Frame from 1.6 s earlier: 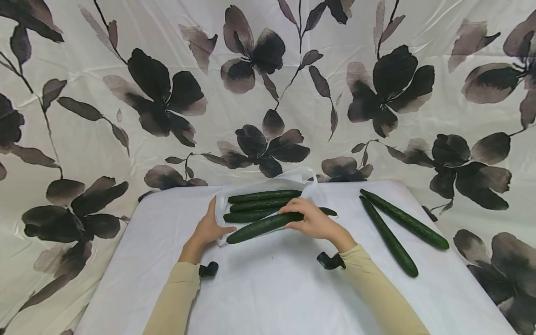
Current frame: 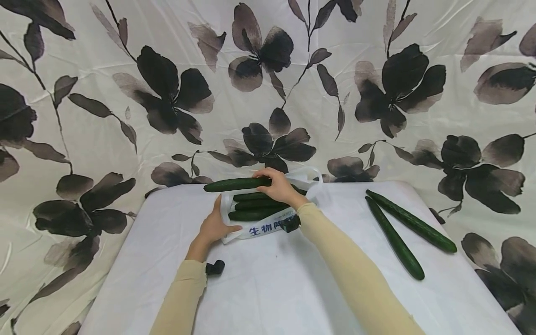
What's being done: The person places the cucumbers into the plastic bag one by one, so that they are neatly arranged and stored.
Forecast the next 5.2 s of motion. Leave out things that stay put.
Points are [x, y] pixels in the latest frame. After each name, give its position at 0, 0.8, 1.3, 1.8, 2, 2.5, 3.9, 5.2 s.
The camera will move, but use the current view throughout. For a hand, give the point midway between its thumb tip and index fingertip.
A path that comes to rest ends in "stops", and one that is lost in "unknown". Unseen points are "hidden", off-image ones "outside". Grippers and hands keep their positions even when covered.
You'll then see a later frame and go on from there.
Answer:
slender green cucumber: [256, 182] [263, 192] [265, 195] [265, 195] [265, 195] [265, 195] [270, 194] [270, 194]
right hand: [246, 183] [256, 192] [260, 193] [260, 193] [261, 194] [262, 193] [299, 202] [388, 239]

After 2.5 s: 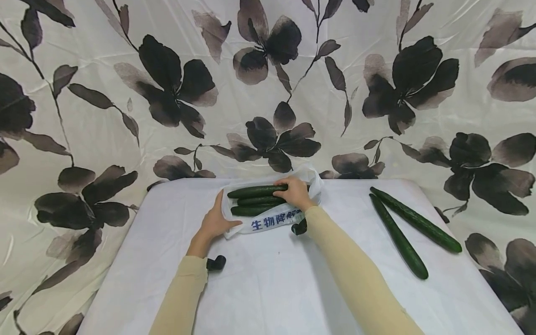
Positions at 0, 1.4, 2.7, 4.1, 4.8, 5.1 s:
thick green cucumber: [399, 236] [399, 236] [400, 234] [358, 247] [345, 242] [325, 232]
right hand: [265, 189] [303, 199] [392, 237] [336, 251] [323, 243] [303, 233]

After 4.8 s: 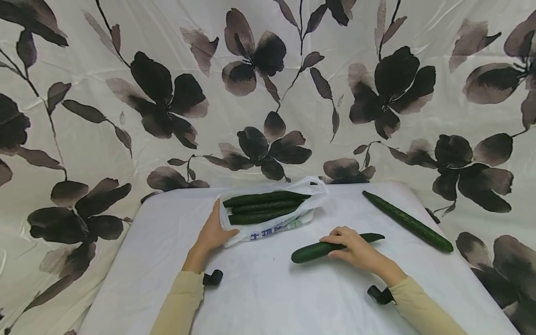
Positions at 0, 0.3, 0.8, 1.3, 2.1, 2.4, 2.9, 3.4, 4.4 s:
thick green cucumber: [337, 246] [316, 236] [280, 226] [259, 215] [259, 209] [263, 207] stops
right hand: [316, 247] [296, 238] [264, 230] [243, 219] [241, 207] [246, 206] stops

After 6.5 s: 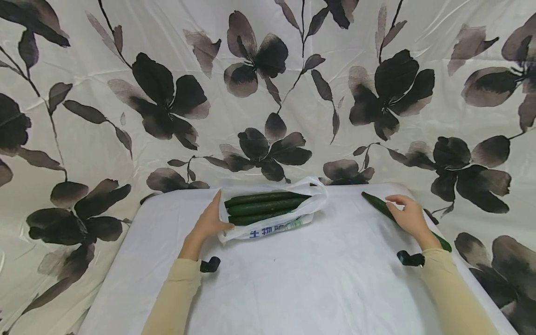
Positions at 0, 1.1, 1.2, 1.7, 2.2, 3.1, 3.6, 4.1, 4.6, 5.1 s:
long green cucumber: [407, 221] [407, 224] [407, 226] [399, 230] [396, 230] [397, 234] [374, 229] [339, 213] [298, 204] [275, 200]
right hand: [377, 200] [402, 228] [398, 227] [382, 229] [371, 231] [369, 229] [348, 223] [315, 211] [279, 205] [255, 202]

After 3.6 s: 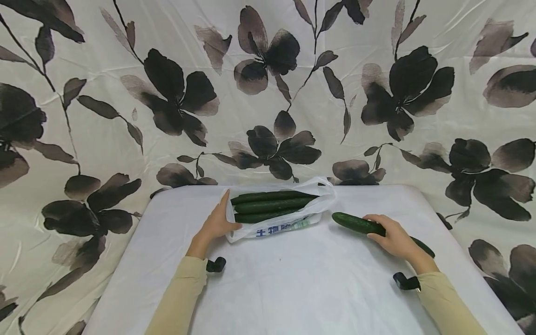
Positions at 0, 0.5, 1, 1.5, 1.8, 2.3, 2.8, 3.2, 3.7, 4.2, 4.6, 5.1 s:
long green cucumber: [384, 232] [348, 214] [306, 205] [282, 199] [272, 200] [263, 199] [260, 201] [267, 198] [275, 195] stops
right hand: [356, 225] [323, 211] [286, 204] [262, 201] [251, 200] [240, 199] [237, 200] [245, 198] [254, 195] [258, 195] [263, 193] [273, 191]

